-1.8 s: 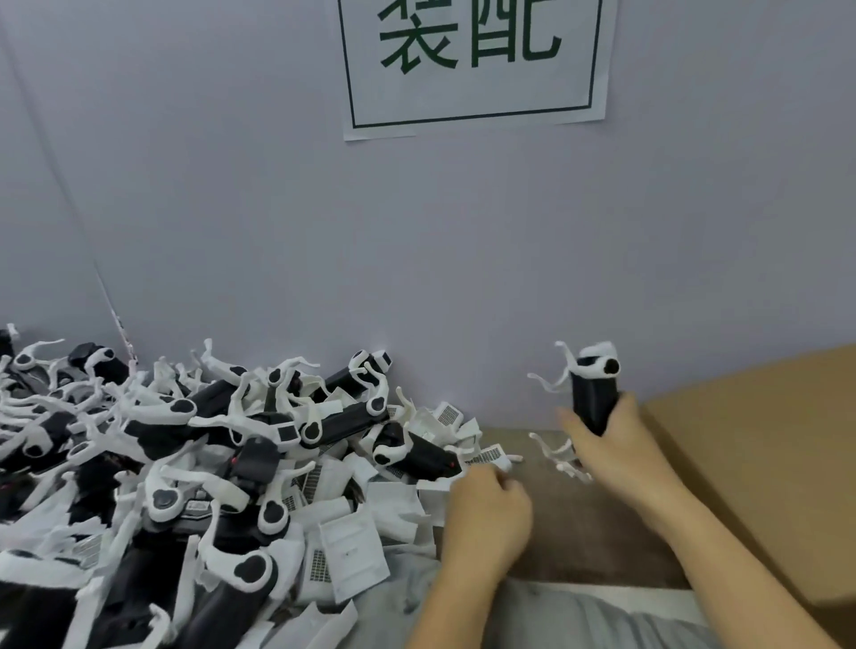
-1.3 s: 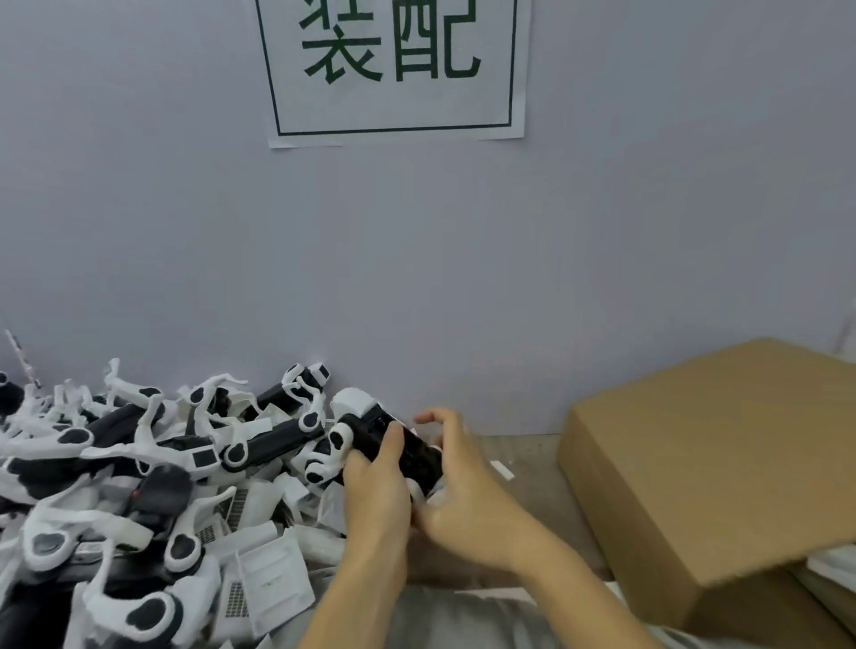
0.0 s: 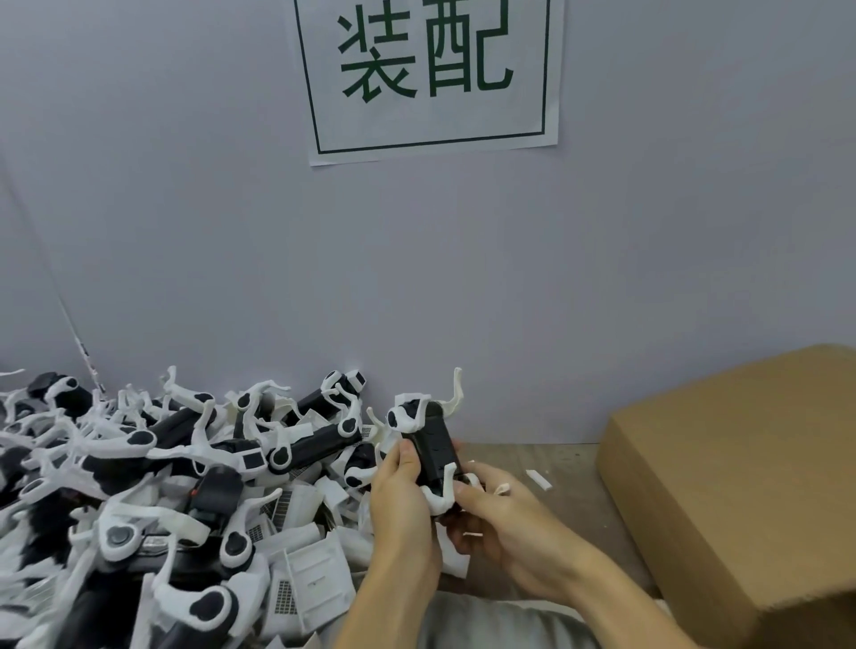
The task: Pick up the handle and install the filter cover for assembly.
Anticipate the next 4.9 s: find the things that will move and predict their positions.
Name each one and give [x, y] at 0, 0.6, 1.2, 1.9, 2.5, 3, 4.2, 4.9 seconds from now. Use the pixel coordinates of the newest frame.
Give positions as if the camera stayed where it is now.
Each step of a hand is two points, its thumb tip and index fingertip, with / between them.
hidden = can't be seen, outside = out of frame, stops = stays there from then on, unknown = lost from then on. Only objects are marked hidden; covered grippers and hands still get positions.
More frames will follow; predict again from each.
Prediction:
black and white robot dog toy: [433, 452] [438, 451] [431, 444] [420, 447] [443, 456] [440, 460] [511, 423] hidden
white cover with grille: hidden hidden hidden [511, 449] [445, 455] [448, 465] [527, 418] hidden
left hand: [407, 448]/[436, 448] [408, 444]/[438, 441] [416, 418]/[452, 432] [447, 425]/[418, 429] [452, 427]/[441, 430] [445, 419]/[448, 420] [450, 429]/[481, 432] unknown
right hand: [444, 483]/[427, 483] [443, 498]/[426, 483] [463, 481]/[428, 476] [530, 436]/[509, 455] [470, 440]/[474, 461] [461, 449]/[450, 466] [507, 440]/[512, 459] [415, 453]/[417, 443]

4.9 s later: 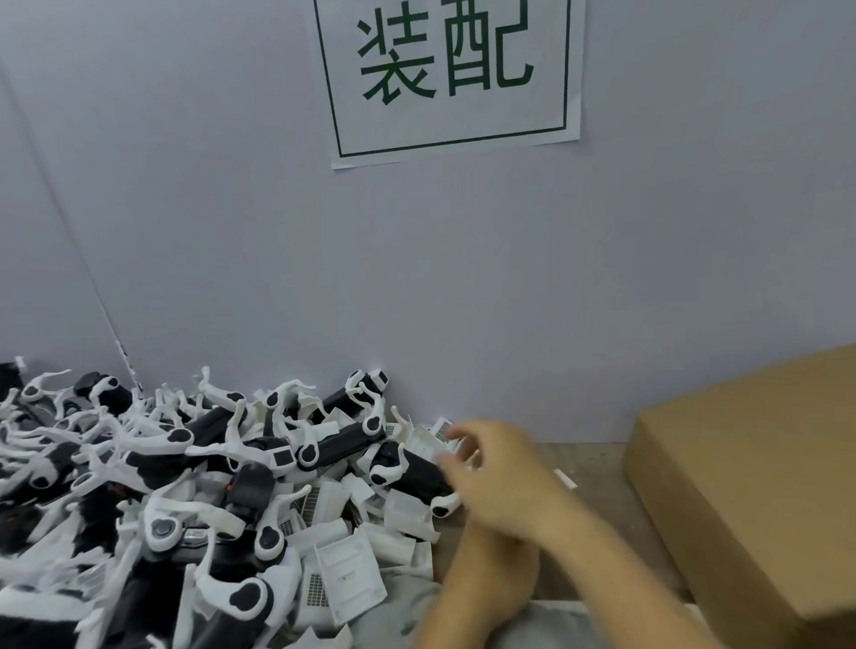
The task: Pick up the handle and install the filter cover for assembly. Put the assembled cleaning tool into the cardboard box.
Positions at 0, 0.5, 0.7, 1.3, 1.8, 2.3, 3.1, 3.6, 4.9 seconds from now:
black and white robot dog toy: [413, 475] [467, 419] [558, 451] [479, 456] [540, 468] [438, 478] [451, 482] [455, 485] [449, 473]
right hand: [438, 451]/[439, 441] [549, 378]/[523, 395] [617, 413]/[585, 430] [456, 493]/[448, 463] [506, 447]/[508, 445] [500, 439]/[489, 427] [462, 502]/[444, 478] [461, 514]/[439, 477] [546, 496]/[524, 473]

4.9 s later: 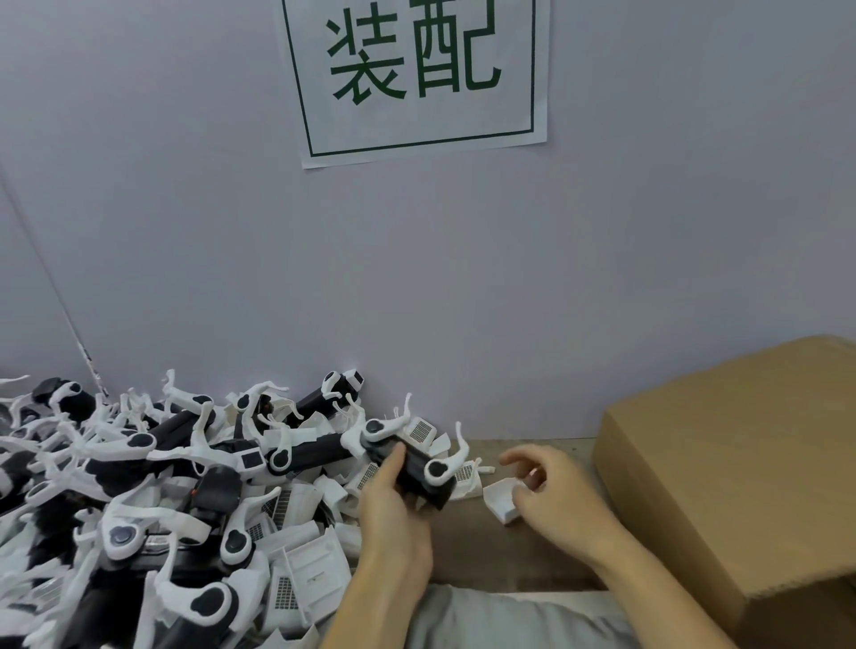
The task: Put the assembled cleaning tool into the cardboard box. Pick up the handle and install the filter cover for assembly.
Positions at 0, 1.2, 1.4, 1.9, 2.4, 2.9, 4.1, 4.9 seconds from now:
black and white robot dog toy: [409, 467] [448, 466] [447, 468] [462, 466] [463, 449] outside hidden hidden
black and white robot dog toy: [313, 452] [313, 452] [313, 452] [313, 452] [313, 452] [313, 452] [383, 436] [446, 443]
white cover with grille: [504, 499] [458, 457] [454, 466] [467, 474] [473, 443] outside hidden hidden
left hand: [408, 441]/[424, 436] [440, 432]/[448, 430] [445, 434]/[445, 435] [448, 448]/[468, 447] [419, 440]/[450, 451] [430, 466]/[460, 465] [490, 498]/[506, 507] [428, 441]/[441, 440]
right hand: [518, 491]/[496, 469] [470, 435]/[464, 440] [460, 443]/[460, 452] [470, 438]/[459, 450] [456, 484]/[468, 482] [802, 346]/[736, 351] [399, 400]/[414, 431] [453, 467]/[459, 476]

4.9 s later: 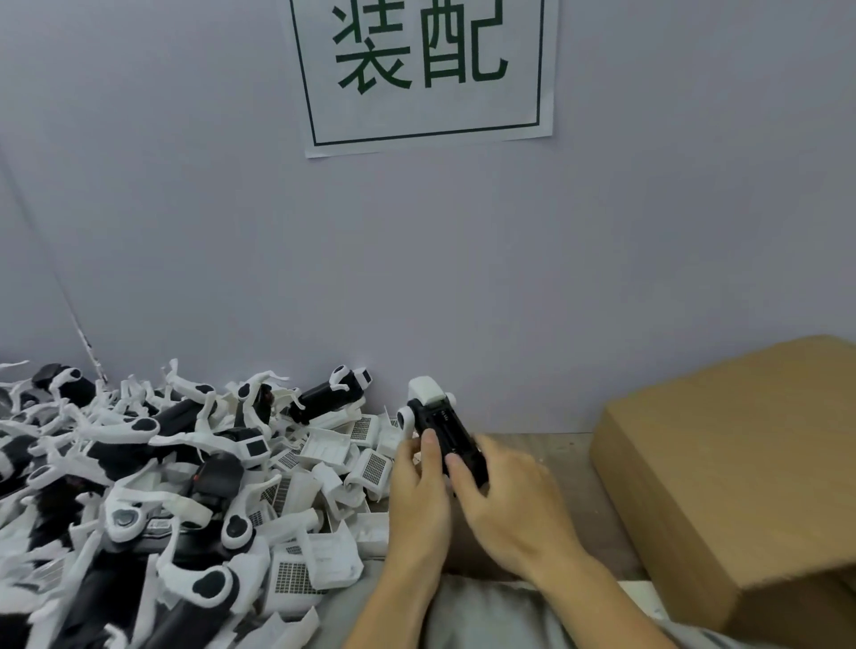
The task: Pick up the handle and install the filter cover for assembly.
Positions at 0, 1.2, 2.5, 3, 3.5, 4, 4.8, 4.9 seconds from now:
black and white robot dog toy: [445, 434] [404, 444] [429, 451] [427, 453] [420, 467] [437, 452] [449, 439] [458, 438]
white cover with grille: hidden [486, 463] [486, 463] [486, 463] [472, 456] [459, 450] [463, 453] [466, 452]
left hand: [427, 432]/[440, 431] [414, 415]/[425, 423] [411, 439]/[432, 434] [409, 435]/[426, 435] [428, 434]/[440, 430] [430, 429]/[449, 432] [446, 434]/[450, 425] [460, 436]/[460, 422]
right hand: [452, 457]/[458, 467] [504, 446]/[489, 451] [439, 484]/[432, 497] [447, 485]/[442, 508] [487, 479]/[479, 462] [438, 449]/[460, 410] [443, 452]/[453, 416] [448, 452]/[455, 411]

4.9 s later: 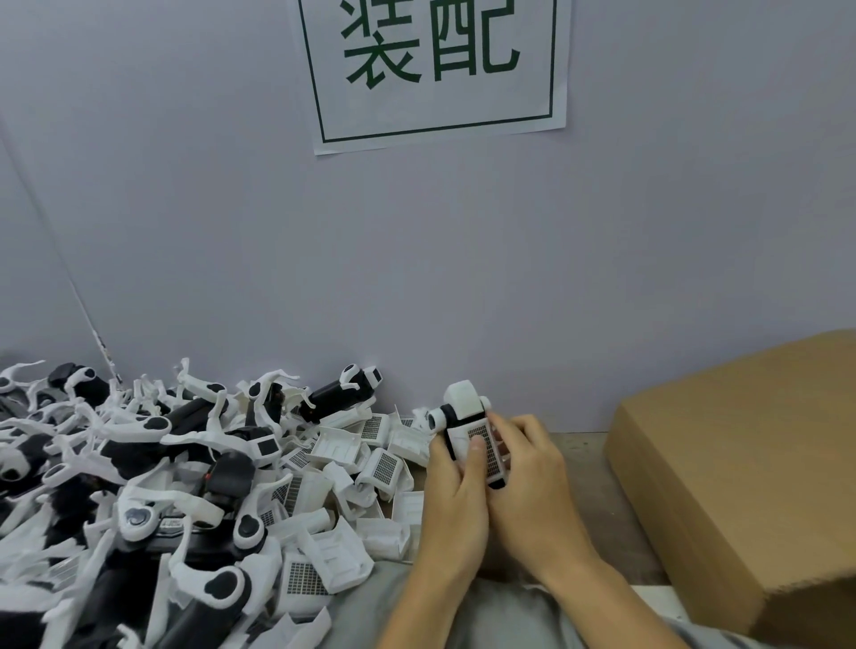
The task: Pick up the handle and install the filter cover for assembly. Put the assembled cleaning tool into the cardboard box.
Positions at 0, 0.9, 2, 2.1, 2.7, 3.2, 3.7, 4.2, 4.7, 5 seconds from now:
black and white robot dog toy: [471, 438] [446, 442] hidden hidden hidden hidden hidden hidden hidden hidden
black and white robot dog toy: [230, 478] [230, 478] [230, 478] [230, 478] [419, 457] [541, 444] [447, 431] [501, 448] [425, 443] [404, 455]
white cover with grille: [479, 452] [449, 440] hidden hidden hidden hidden hidden hidden hidden hidden
left hand: [473, 435]/[472, 421] [423, 428]/[455, 437] unknown
right hand: [461, 452]/[468, 410] [438, 471]/[454, 451] unknown

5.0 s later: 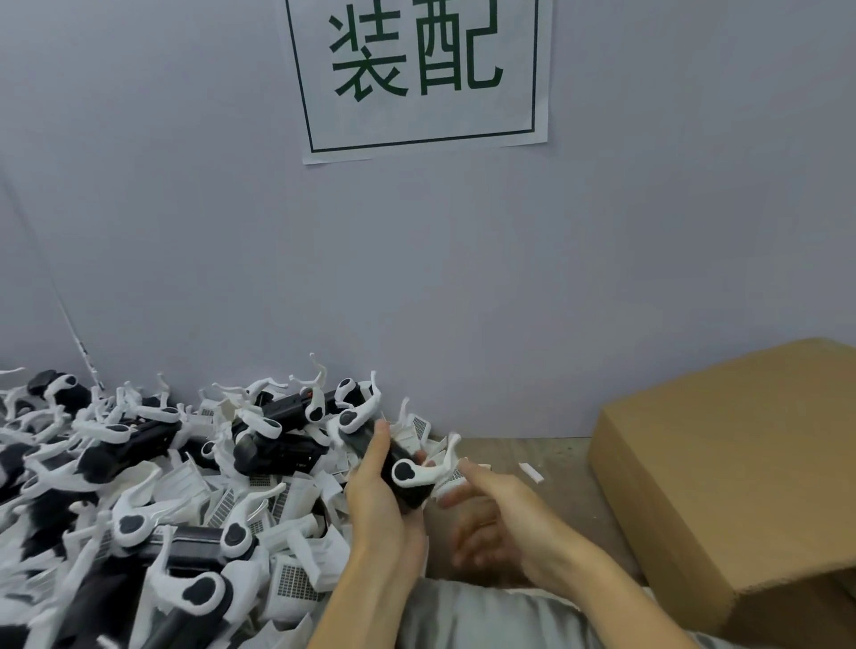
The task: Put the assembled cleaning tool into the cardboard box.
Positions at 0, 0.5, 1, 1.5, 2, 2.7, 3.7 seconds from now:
black and white robot dog toy: [389, 462] [423, 458] [421, 464] [422, 464] [415, 472] [383, 465] [460, 487]
left hand: [397, 421]/[414, 427] [413, 437]/[441, 447] [415, 439]/[429, 449] [421, 445]/[432, 451] [417, 449]/[450, 465] [380, 417]/[406, 423] [428, 433]/[465, 449]
right hand: [451, 464]/[440, 510] [443, 483]/[424, 482] [447, 514]/[417, 508] [438, 500]/[427, 505] [437, 507]/[427, 505] [471, 476]/[454, 448] [471, 472]/[412, 458]

